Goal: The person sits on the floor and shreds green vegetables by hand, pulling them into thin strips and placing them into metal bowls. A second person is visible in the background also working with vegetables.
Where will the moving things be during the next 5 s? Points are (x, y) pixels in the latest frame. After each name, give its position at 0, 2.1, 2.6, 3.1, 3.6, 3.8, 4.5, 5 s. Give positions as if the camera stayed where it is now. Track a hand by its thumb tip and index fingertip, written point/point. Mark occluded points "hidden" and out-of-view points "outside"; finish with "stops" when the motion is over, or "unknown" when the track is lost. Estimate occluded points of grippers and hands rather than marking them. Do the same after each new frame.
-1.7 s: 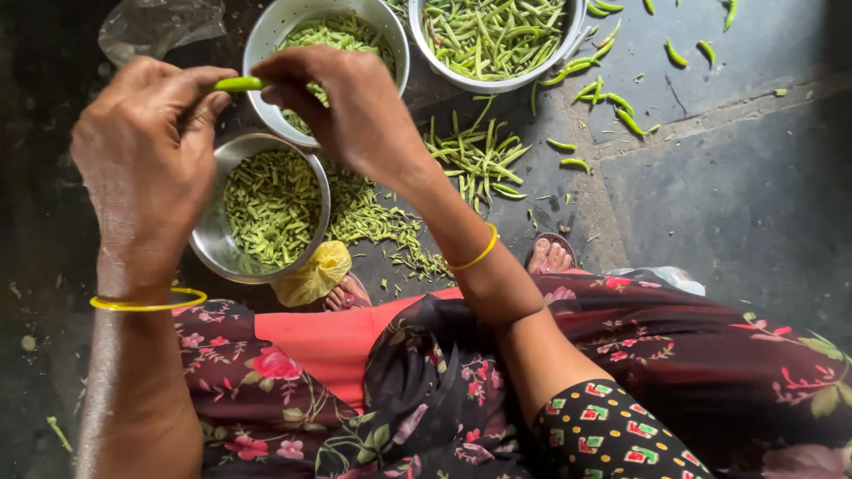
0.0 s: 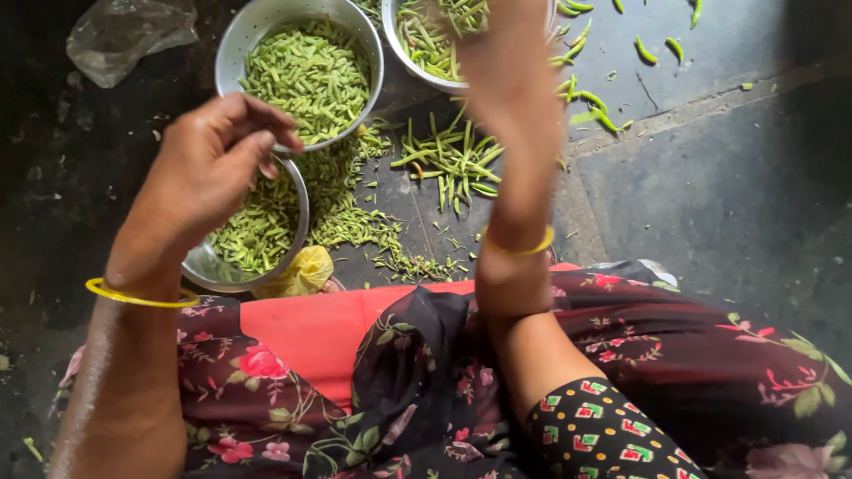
handful of green bean pods: hidden hidden (444, 150) (439, 122) (369, 90) (388, 38) (344, 73) (293, 113)

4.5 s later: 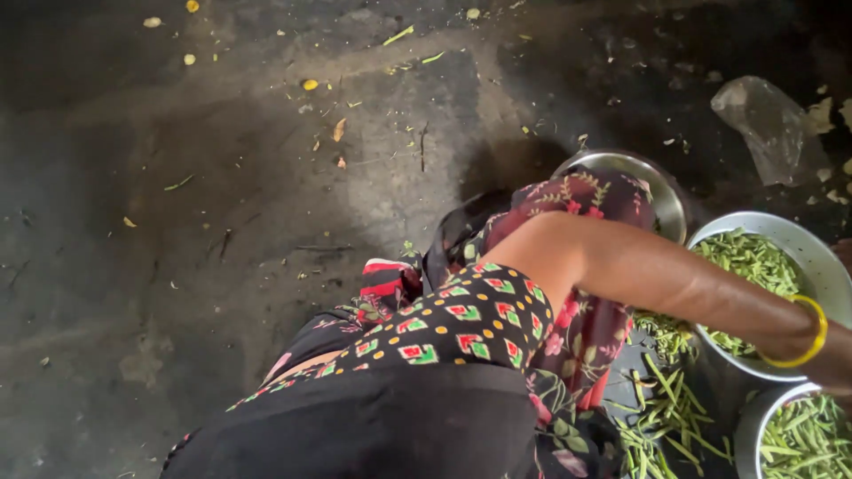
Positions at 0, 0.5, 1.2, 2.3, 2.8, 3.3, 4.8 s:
left hand: (848, 393)/outside outside outside outside outside outside outside
right hand: (766, 295)/(777, 283) outside outside outside outside outside outside

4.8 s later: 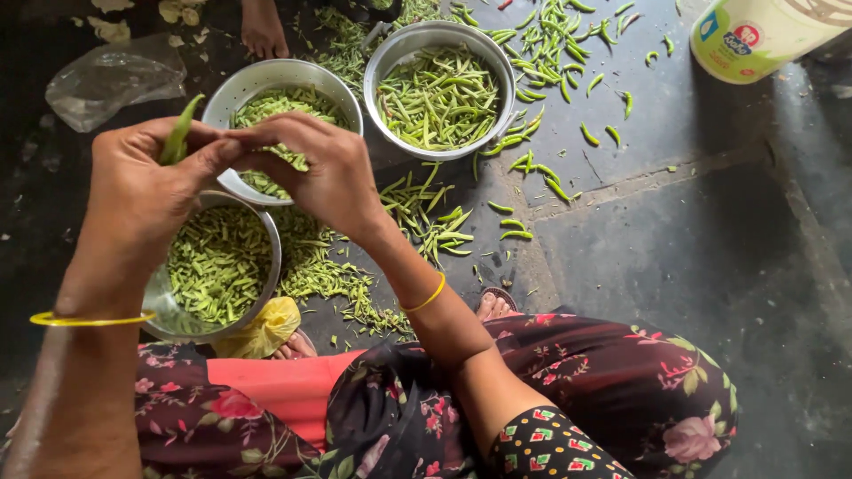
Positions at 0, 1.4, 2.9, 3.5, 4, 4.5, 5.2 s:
handful of green bean pods: (180, 136) (248, 153) (170, 130) (209, 146) (197, 134) (220, 160) (192, 165)
left hand: (230, 145)/(236, 137) (286, 146)/(296, 141) (221, 128)/(240, 134) (258, 151)/(260, 148) (257, 137)/(263, 142) (259, 146)/(280, 156) (240, 151)/(262, 166)
right hand: (244, 158)/(238, 126) (445, 52)/(448, 29) (239, 179)/(251, 157) (278, 141)/(276, 125) (270, 146)/(274, 132) (388, 67)/(376, 70) (263, 165)/(258, 153)

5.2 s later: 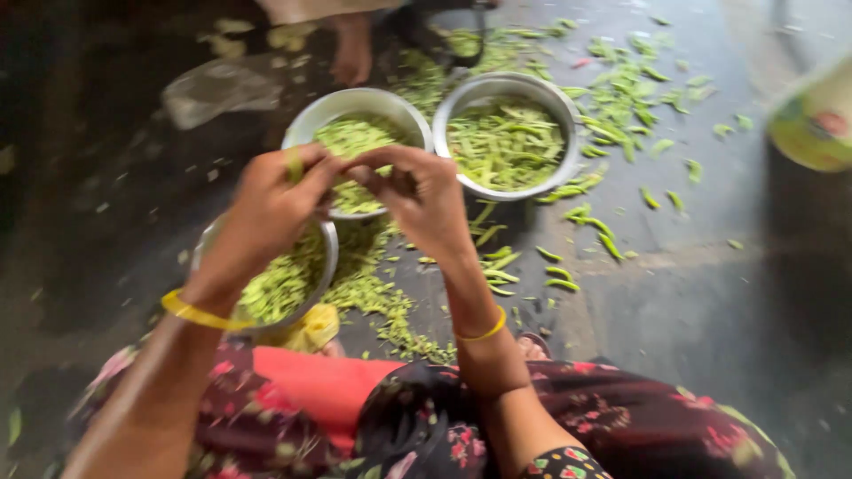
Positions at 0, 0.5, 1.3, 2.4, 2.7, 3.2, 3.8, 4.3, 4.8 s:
handful of green bean pods: (296, 168) (327, 180) (224, 120) (264, 171) (285, 176) (300, 172) (256, 149) (319, 173) (325, 180)
left hand: (337, 162)/(350, 178) (336, 180)/(355, 146) (287, 112)/(297, 107) (284, 172)/(281, 161) (292, 178)/(296, 165) (306, 178)/(294, 171) (309, 163)/(301, 172) (317, 174)/(310, 161) (321, 177)/(310, 162)
right hand: (354, 177)/(352, 166) (373, 163)/(374, 149) (383, 194)/(392, 186) (314, 187)/(306, 161) (321, 186)/(313, 159) (322, 191)/(317, 178) (328, 178)/(323, 165) (346, 167)/(335, 147) (342, 172)/(337, 165)

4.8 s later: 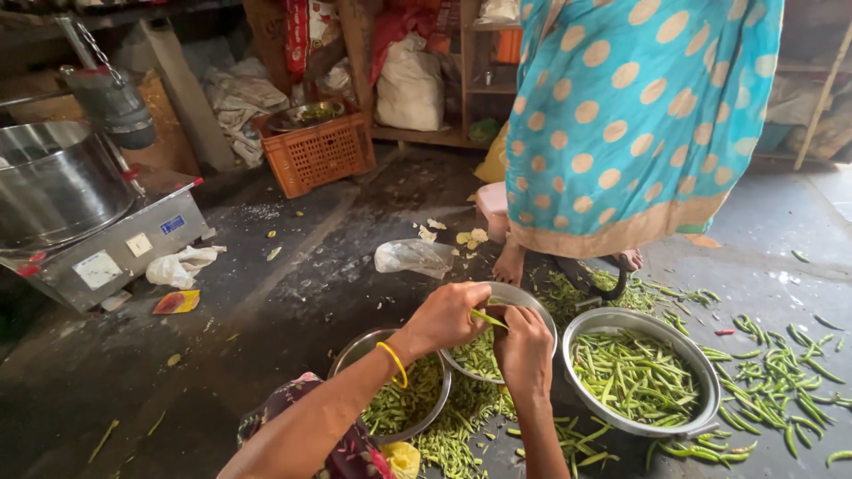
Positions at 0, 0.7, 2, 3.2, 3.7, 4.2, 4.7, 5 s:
handful of green bean pods: (485, 317) (482, 295) (492, 314) (454, 288) (476, 300) (478, 305) (475, 302) (467, 303)
left hand: (482, 314)/(480, 302) (500, 316)/(497, 322) (494, 323)/(492, 315) (487, 282)/(494, 280) (499, 309)/(509, 295) (497, 314)/(501, 306) (506, 303)/(510, 303) (502, 305)/(502, 305)
right hand: (498, 315)/(497, 310) (552, 294)/(549, 294) (503, 322)/(502, 315) (511, 307)/(503, 312) (512, 320)/(514, 300) (515, 320)/(518, 312) (522, 307)/(522, 298) (519, 308)/(511, 300)

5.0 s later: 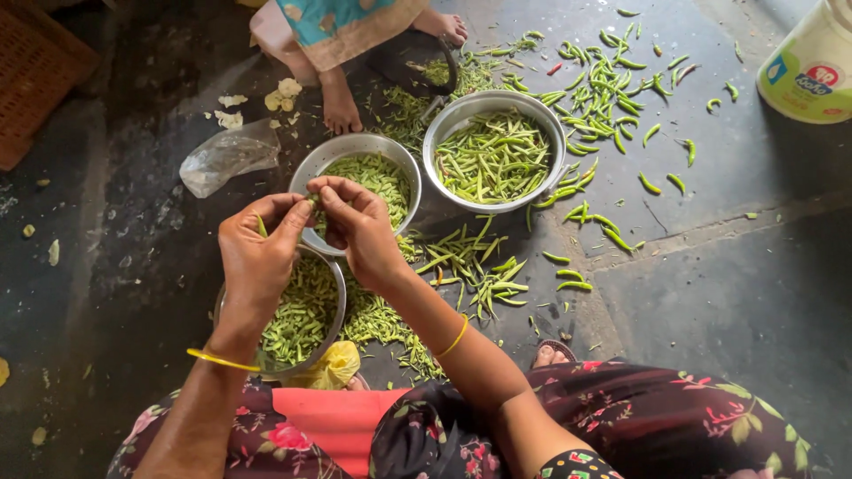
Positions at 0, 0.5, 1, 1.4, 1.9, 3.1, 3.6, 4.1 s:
handful of green bean pods: (264, 226) (270, 224) (271, 226) (272, 231) (267, 221) (260, 222) (262, 223) (243, 217)
left hand: (304, 204)/(308, 200) (307, 207)/(310, 209) (282, 201)/(287, 207) (285, 206)/(288, 215) (279, 194)/(282, 203) (295, 206)/(306, 204) (298, 210)/(296, 201) (292, 203)/(298, 202)
right hand: (327, 192)/(314, 189) (344, 176)/(327, 176) (300, 212)/(303, 203) (303, 215)/(309, 197) (302, 216)/(310, 192) (308, 212)/(308, 195) (310, 212)/(311, 204) (311, 214)/(328, 209)

